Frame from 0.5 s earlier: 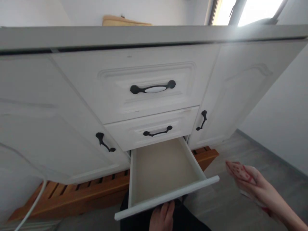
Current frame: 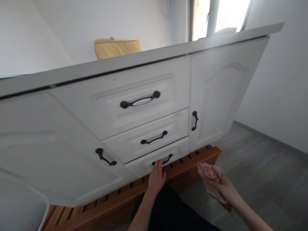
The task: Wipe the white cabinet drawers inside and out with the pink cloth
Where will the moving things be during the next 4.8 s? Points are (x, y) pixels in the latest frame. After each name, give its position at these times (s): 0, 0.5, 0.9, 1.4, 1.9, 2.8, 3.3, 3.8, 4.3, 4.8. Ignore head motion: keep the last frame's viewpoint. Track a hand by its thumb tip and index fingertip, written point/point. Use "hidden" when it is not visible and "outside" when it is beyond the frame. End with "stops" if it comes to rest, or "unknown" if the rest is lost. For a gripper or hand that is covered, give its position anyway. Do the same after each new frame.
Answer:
pink patterned cloth: hidden (190, 138) (158, 155) (140, 165) (182, 151) (135, 170) (134, 167) (143, 177) (182, 157) (207, 174)
left hand: (162, 173)/(163, 161) (152, 195)/(153, 181) (146, 211)/(143, 201) (144, 210)/(141, 201) (145, 209)/(142, 200) (145, 210)/(142, 201) (145, 209)/(142, 200) (145, 208)/(142, 200) (146, 208)/(143, 200) (165, 204)/(165, 191)

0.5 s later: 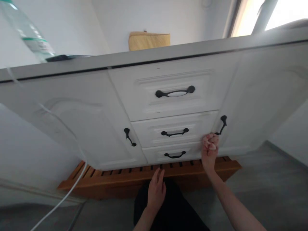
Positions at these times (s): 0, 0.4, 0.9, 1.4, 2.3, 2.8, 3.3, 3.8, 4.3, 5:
pink patterned cloth: (210, 142) (173, 149) (154, 153) (197, 153) (147, 156) (148, 153) (153, 165) (195, 159) (222, 185) (209, 179)
left hand: (159, 183)/(162, 171) (150, 195)/(149, 186) (149, 194)/(148, 185) (150, 193)/(149, 185) (150, 194)/(148, 185) (150, 193)/(149, 184) (150, 192)/(148, 185) (151, 193)/(149, 185) (170, 196)/(172, 185) unknown
right hand: (206, 146)/(206, 140) (171, 156)/(169, 147) (154, 159)/(147, 158) (200, 155)/(194, 155) (150, 163)/(148, 163) (147, 161)/(145, 160) (157, 169)/(153, 169) (200, 164)/(193, 161) (228, 191)/(222, 178) (216, 190)/(210, 185)

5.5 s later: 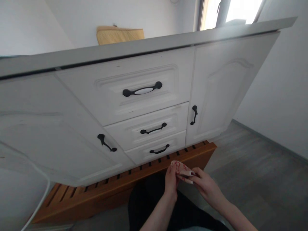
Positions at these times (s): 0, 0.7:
pink patterned cloth: (182, 171) (187, 175)
left hand: (177, 162)/(180, 166) (183, 170)/(179, 162)
right hand: (192, 181)/(183, 176) (189, 170)/(184, 154)

